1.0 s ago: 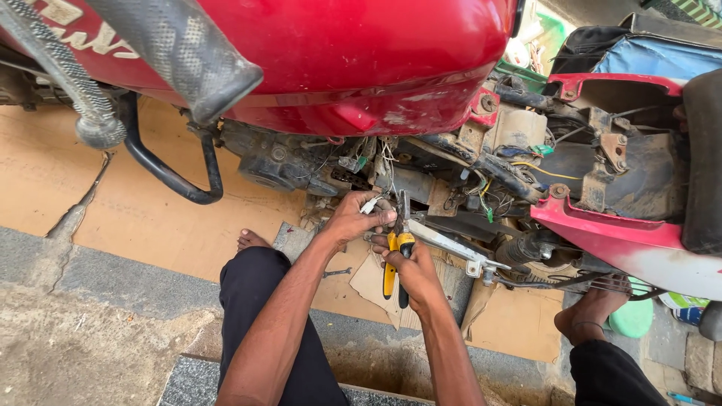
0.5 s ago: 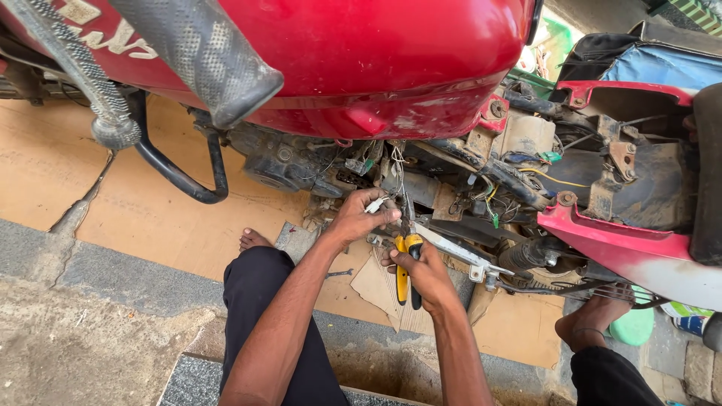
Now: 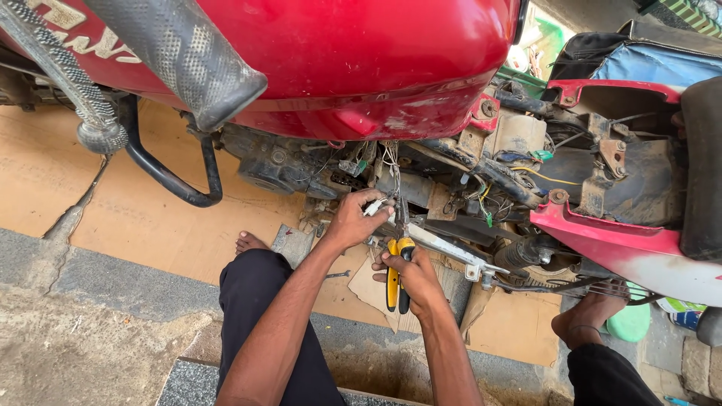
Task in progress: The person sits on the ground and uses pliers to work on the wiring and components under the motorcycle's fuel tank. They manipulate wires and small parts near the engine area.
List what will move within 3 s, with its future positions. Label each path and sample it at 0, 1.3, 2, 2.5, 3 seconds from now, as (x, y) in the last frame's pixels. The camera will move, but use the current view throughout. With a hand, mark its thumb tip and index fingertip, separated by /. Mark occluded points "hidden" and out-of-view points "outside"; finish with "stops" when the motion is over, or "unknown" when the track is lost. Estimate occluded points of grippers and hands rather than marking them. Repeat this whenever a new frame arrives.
right hand: (386, 254)/(386, 244) (377, 251)/(383, 239) (380, 248)/(382, 242) (369, 242)/(378, 241) (368, 244)/(374, 247)

